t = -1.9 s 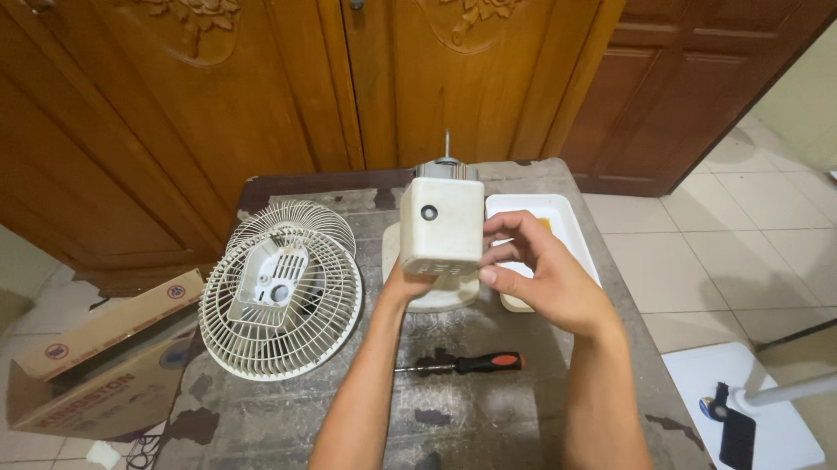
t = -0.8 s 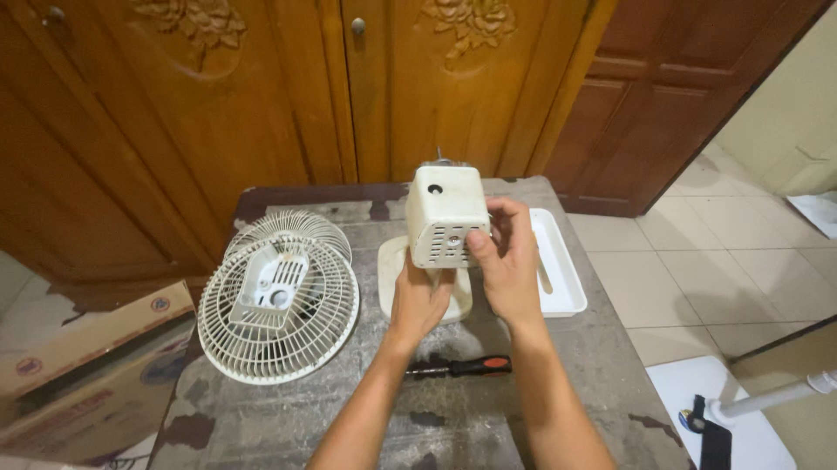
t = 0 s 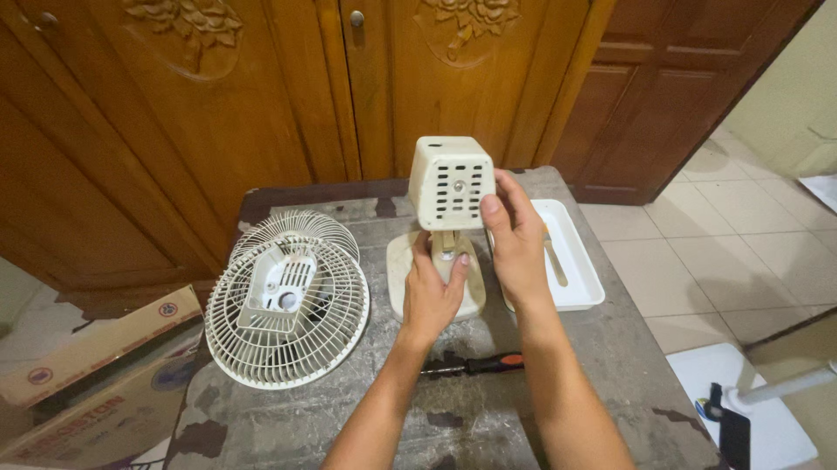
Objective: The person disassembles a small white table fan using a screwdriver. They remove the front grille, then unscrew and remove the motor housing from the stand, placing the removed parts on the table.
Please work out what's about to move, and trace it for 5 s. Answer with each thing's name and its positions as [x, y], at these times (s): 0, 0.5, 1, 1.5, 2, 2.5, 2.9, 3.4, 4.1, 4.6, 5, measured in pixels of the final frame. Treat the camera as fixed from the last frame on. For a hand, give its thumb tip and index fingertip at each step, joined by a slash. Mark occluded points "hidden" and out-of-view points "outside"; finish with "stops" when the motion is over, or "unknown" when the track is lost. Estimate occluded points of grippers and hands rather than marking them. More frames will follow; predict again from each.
black and red screwdriver: [468, 367] [468, 367] [468, 367] [481, 365] [576, 305] [629, 246] [620, 250] [614, 248] [615, 251] [601, 256] [588, 265]
left hand: [463, 258]/[424, 226] [461, 258]/[425, 227] [461, 257]/[426, 227] [475, 264]/[415, 221] [458, 233]/[400, 171] [475, 228]/[430, 150] [476, 238]/[434, 157] [479, 233]/[430, 157] [480, 232]/[430, 159] [480, 231]/[430, 159] [473, 220]/[435, 161]
right hand: [486, 199]/[483, 174] [499, 204]/[499, 177] [490, 362]/[483, 331] [509, 371]/[504, 358] [616, 334]/[599, 303] [687, 280]/[744, 261] [680, 284]/[737, 281] [673, 285]/[727, 281] [673, 288]/[733, 286] [653, 289]/[710, 293] [662, 325]/[711, 289]

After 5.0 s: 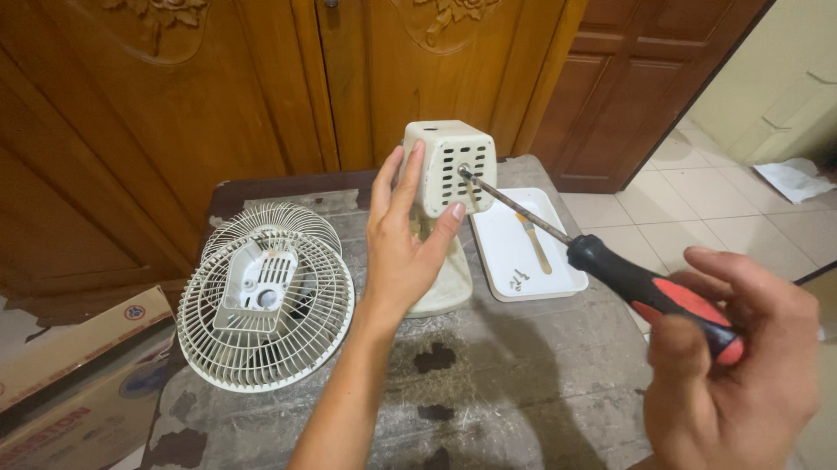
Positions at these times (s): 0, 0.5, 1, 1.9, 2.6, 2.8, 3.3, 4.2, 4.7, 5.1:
black and red screwdriver: [581, 249] [575, 244] [616, 226] [621, 230] [615, 233] [616, 228] [618, 240] [628, 251] [642, 235] [639, 258]
small metal screw: [463, 171] [474, 167] [474, 168] [486, 168] [494, 166] [496, 162] [490, 158] [495, 154] [499, 154] [496, 162]
left hand: [460, 207]/[419, 147] [467, 216]/[439, 152] [468, 209]/[423, 150] [467, 211]/[424, 154] [469, 213]/[426, 157] [470, 212]/[427, 156] [469, 212]/[427, 156] [473, 215]/[432, 160] [476, 219]/[433, 162] [478, 221]/[435, 163]
right hand: [657, 306]/[702, 269] [623, 313]/[687, 305] [741, 263]/[739, 253] [726, 254]/[734, 259] [675, 296]/[737, 299] [690, 293]/[742, 262] [701, 303]/[734, 300] [709, 313]/[745, 316] [739, 271]/[746, 258] [724, 327]/[747, 320]

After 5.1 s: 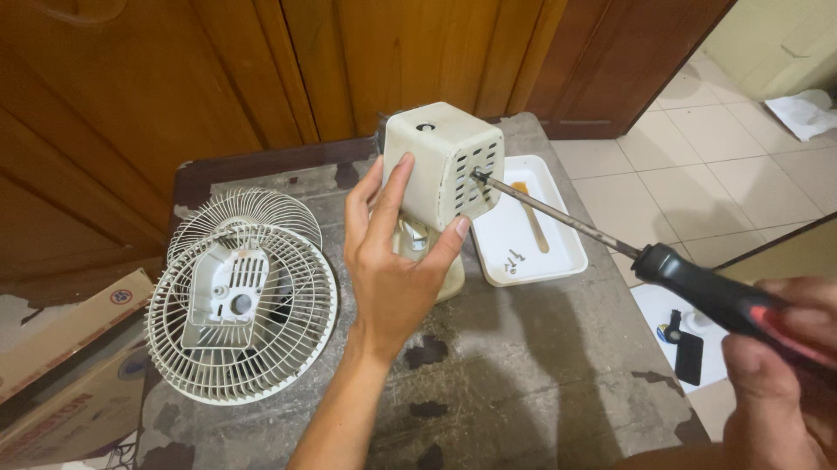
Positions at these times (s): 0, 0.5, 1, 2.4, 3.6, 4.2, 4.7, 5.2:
right hand: [744, 348]/[770, 335] [782, 309]/[769, 298] [756, 324]/[780, 283] [749, 334]/[764, 315] [756, 334]/[766, 313] [739, 344]/[770, 295] [769, 320]/[769, 297] [811, 309]/[786, 284]

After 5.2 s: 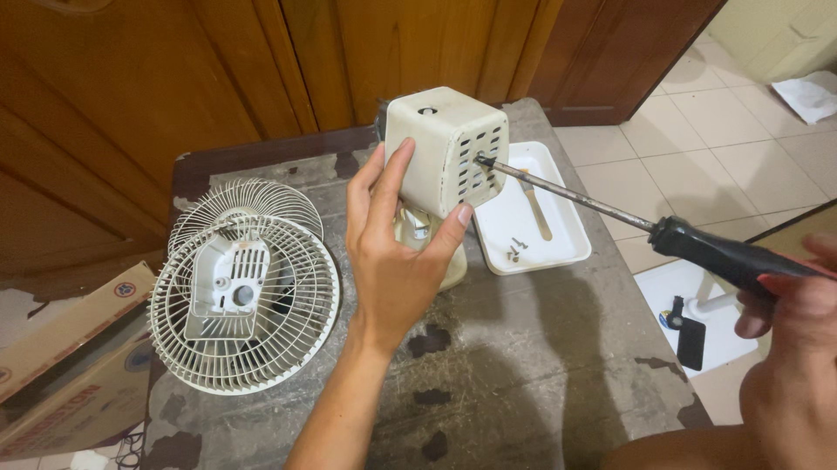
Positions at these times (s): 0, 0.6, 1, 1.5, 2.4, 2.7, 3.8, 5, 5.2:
black and red screwdriver: [660, 232] [664, 233] [666, 230] [667, 235] [667, 240] [665, 238] [656, 245] [661, 242] [663, 250]
right hand: [823, 293]/[797, 267] [801, 298]/[787, 280] [790, 297]/[764, 287] [767, 300]/[781, 276] [780, 312]/[777, 275] [797, 304]/[774, 271] [749, 292]/[746, 269] [791, 304]/[766, 275] [753, 311]/[763, 290]

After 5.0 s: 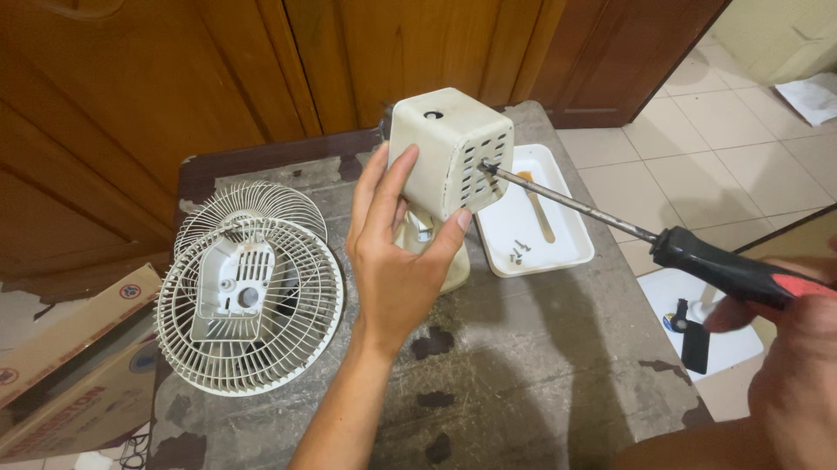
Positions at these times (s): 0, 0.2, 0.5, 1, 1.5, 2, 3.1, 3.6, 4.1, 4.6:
white vented motor housing: [452, 153] [456, 153] [452, 154] [464, 152] [471, 154] stops
black and red screwdriver: [664, 244] [667, 252] [659, 249] [689, 263] [707, 271] [712, 271] [505, 300] [472, 309] [445, 318] [447, 323]
small metal screw: [484, 166] [488, 169] [482, 164] [496, 172] stops
left hand: [464, 214]/[415, 150] [465, 218]/[419, 153] [464, 216]/[414, 151] [472, 221]/[423, 150] stops
right hand: [796, 307]/[770, 278] [757, 314]/[767, 293] [773, 315]/[753, 291] unknown

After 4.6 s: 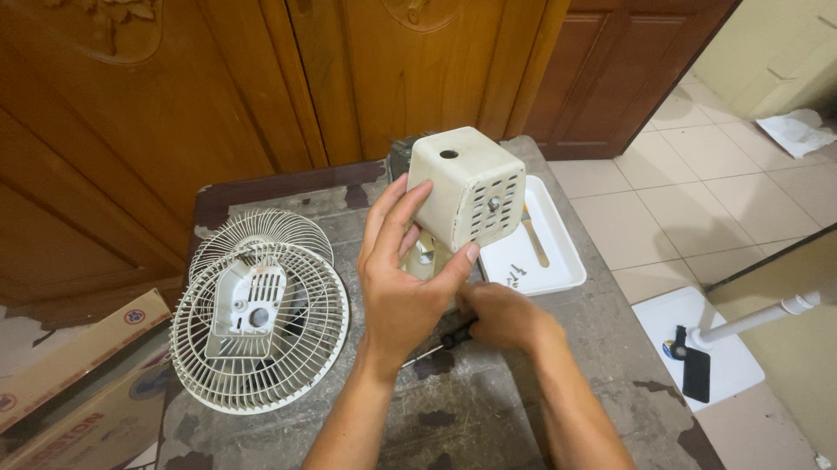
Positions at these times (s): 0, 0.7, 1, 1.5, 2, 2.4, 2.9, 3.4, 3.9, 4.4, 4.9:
white vented motor housing: [467, 188] [473, 194] [484, 200] [493, 207] [497, 212] [495, 210] [485, 202] [482, 201] stops
small metal screw: [494, 204] [503, 211] [518, 223] [528, 234] [532, 241] [543, 239] [596, 227] [538, 250] [523, 272] [519, 271] [515, 281]
left hand: [472, 249]/[429, 184] [477, 255]/[435, 191] [489, 264]/[449, 199] [498, 273]/[468, 209] [502, 275]/[476, 213] [496, 274]/[465, 208] [487, 268]/[451, 202] [484, 266]/[449, 198] stops
right hand: [480, 325]/[470, 308] [521, 244]/[534, 219] [520, 242]/[535, 219] [524, 243]/[539, 231] [533, 248]/[545, 238] [545, 253]/[558, 238] [603, 237]/[601, 224] [543, 256]/[540, 253] [550, 257]/[544, 252] [529, 266]/[524, 262] [534, 270]/[534, 267]

